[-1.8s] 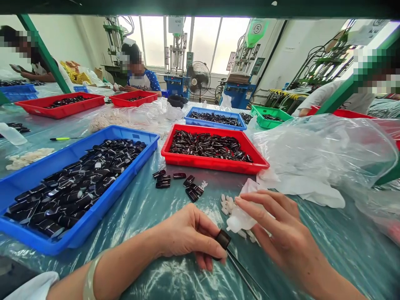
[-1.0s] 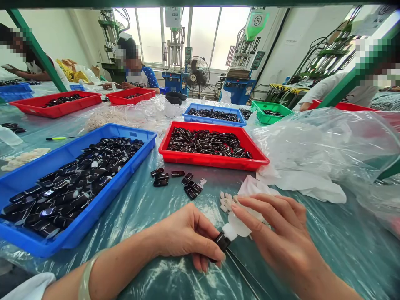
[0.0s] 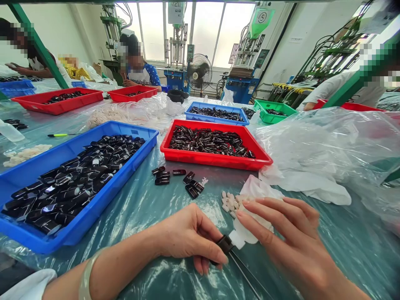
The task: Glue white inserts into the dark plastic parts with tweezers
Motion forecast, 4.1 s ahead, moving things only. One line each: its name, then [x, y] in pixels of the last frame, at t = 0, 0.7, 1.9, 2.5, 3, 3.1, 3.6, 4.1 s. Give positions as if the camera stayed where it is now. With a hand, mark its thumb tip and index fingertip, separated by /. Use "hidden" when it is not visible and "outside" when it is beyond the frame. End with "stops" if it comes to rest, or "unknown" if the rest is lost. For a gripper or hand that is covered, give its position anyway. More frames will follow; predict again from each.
black plastic shell: [224, 246] [225, 248] [226, 250] [226, 252] stops
left hand: [230, 262]/[228, 264] [232, 264]/[227, 268] [232, 269]/[231, 269] [232, 270]/[227, 272] [231, 272]/[227, 271] [232, 272]/[227, 271] [231, 272]/[230, 271] [234, 273]/[230, 275]

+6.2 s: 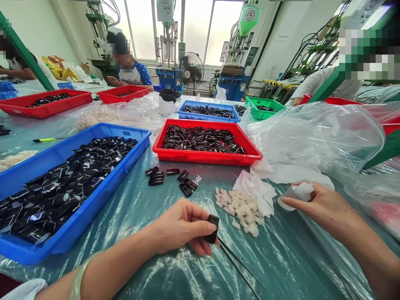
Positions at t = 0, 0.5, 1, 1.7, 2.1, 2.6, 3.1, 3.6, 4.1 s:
black plastic shell: [212, 228] [211, 226] [212, 226] [219, 234] [222, 239] [220, 240] [219, 242] [218, 244] [218, 234]
small white insert: hidden hidden hidden [230, 221] [224, 231] [222, 231] [221, 234] [219, 236] hidden
left hand: [223, 228]/[219, 240] [217, 210]/[215, 234] [213, 198]/[217, 231] [229, 245]/[228, 248] [233, 248]/[230, 257] [227, 249]/[224, 258] [225, 253]/[218, 261] [222, 255]/[212, 260] [224, 245]/[218, 250]
right hand: [284, 191]/[293, 190] [262, 211]/[260, 213] [238, 224]/[233, 232] [239, 226]/[231, 226] [236, 236]/[221, 235] [231, 236]/[219, 238] [229, 239]/[215, 237] [227, 240]/[213, 241] [228, 216]/[215, 217]

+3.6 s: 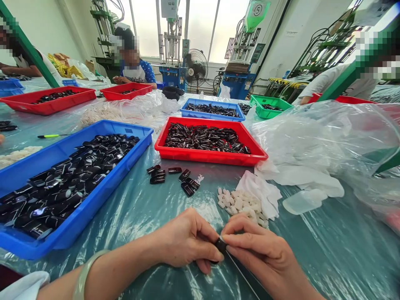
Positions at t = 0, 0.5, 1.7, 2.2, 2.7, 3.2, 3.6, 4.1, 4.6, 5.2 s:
black plastic shell: [220, 247] [220, 236] [217, 238] [224, 243] [222, 238] [220, 236] [218, 236] [218, 236] [217, 235] [181, 176]
small translucent cap: hidden hidden [227, 221] [228, 227] [224, 229] [223, 228] [221, 228] [220, 228] [219, 228] [178, 169]
left hand: [224, 257]/[214, 263] [227, 248]/[220, 252] [225, 229]/[222, 246] [230, 250]/[230, 257] [228, 247]/[230, 254] [224, 244]/[223, 256] [222, 244]/[223, 253] [220, 242]/[222, 251] [219, 243]/[219, 252] [187, 175]/[187, 179]
right hand: [230, 243]/[215, 243] [231, 217]/[218, 218] [230, 220]/[226, 221] [231, 228]/[230, 230] [228, 236]/[221, 227] [227, 236]/[220, 229] [225, 235]/[216, 225] [224, 236]/[215, 227] [224, 235]/[216, 230] [226, 235]/[219, 215]

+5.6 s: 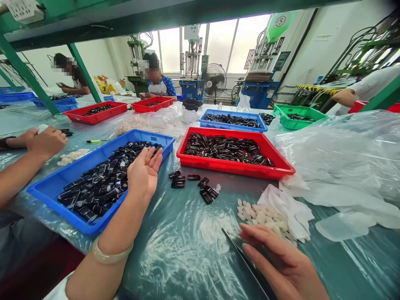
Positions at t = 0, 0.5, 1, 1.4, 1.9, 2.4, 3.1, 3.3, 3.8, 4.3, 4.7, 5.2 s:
translucent glue bottle: [343, 225] [343, 225] [343, 225] [343, 225] [343, 225] [311, 220] [265, 213] [262, 218] [261, 224] [263, 227] [265, 230] [266, 235]
black plastic shell: [178, 185] [180, 184] [210, 199] [225, 214] [224, 215] [232, 225] [235, 239] [237, 243] [239, 249] [238, 250] [238, 252] [238, 254]
left hand: [149, 149]/[152, 147] [180, 185]/[183, 184] [213, 204]/[218, 203] [229, 209]/[230, 218] [234, 216]/[230, 221] [241, 227]/[238, 230] [242, 244]/[243, 246] [244, 247]/[246, 251] [246, 253]/[247, 258] [244, 254]/[245, 259] [245, 254]/[247, 261] [246, 259]/[246, 267]
right hand: [246, 245]/[238, 230] [246, 245]/[238, 229] [248, 242]/[240, 229] [248, 240]/[239, 230] [279, 229]/[274, 211] unknown

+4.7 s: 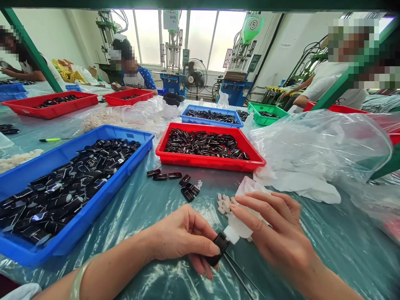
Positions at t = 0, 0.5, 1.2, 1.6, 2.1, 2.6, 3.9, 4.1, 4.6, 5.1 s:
translucent glue bottle: [241, 224] [242, 228] [242, 229] [241, 228] [241, 228] [245, 233] [245, 233] [245, 227] [255, 213] [259, 210]
black plastic shell: [217, 249] [217, 252] [219, 255] [219, 257] [220, 256] [220, 258] [220, 259] [221, 256] [220, 243] [219, 246]
left hand: [224, 253]/[226, 258] [224, 257]/[224, 264] [227, 259]/[224, 266] [228, 261]/[224, 268] [227, 262]/[224, 268] [225, 263]/[223, 269] [226, 264]/[227, 269] [226, 263]/[228, 266] [226, 258]/[227, 252] [224, 265]/[228, 247]
right hand: [253, 211]/[233, 210] [251, 216]/[233, 215] [256, 226]/[233, 218] [254, 224]/[233, 216] [254, 226]/[233, 217] [256, 224]/[234, 219] [253, 221]/[234, 220] [257, 214]/[236, 214] [251, 210]/[243, 197] [246, 210]/[245, 196]

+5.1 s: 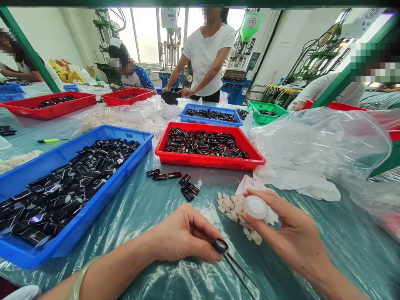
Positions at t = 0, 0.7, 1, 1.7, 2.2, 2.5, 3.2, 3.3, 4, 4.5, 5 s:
translucent glue bottle: [259, 209] [307, 221] stops
black plastic shell: [219, 246] [217, 233] [219, 237] [218, 243] [220, 239] [220, 240] [220, 242] [219, 242] [217, 241] [217, 239] [214, 237]
small white insert: hidden hidden hidden hidden [228, 226] [223, 231] [222, 234] [222, 234] [219, 233] hidden hidden
left hand: [224, 265]/[229, 246] [226, 248]/[225, 243] [226, 251]/[226, 245] [222, 256]/[226, 245] [226, 253]/[227, 248] [228, 254]/[227, 253] [226, 255]/[226, 257] [225, 255]/[224, 258] [222, 253]/[219, 260] [223, 254]/[224, 254] [226, 241]/[217, 247]
right hand: [246, 209]/[245, 194] [288, 216]/[294, 208] [306, 222]/[319, 206] [242, 214]/[234, 220] [238, 230]/[228, 229] [232, 235]/[219, 230] [233, 240]/[215, 235] [233, 239]/[214, 236] [229, 240]/[210, 237] [227, 238]/[210, 234] [207, 186]/[205, 188]

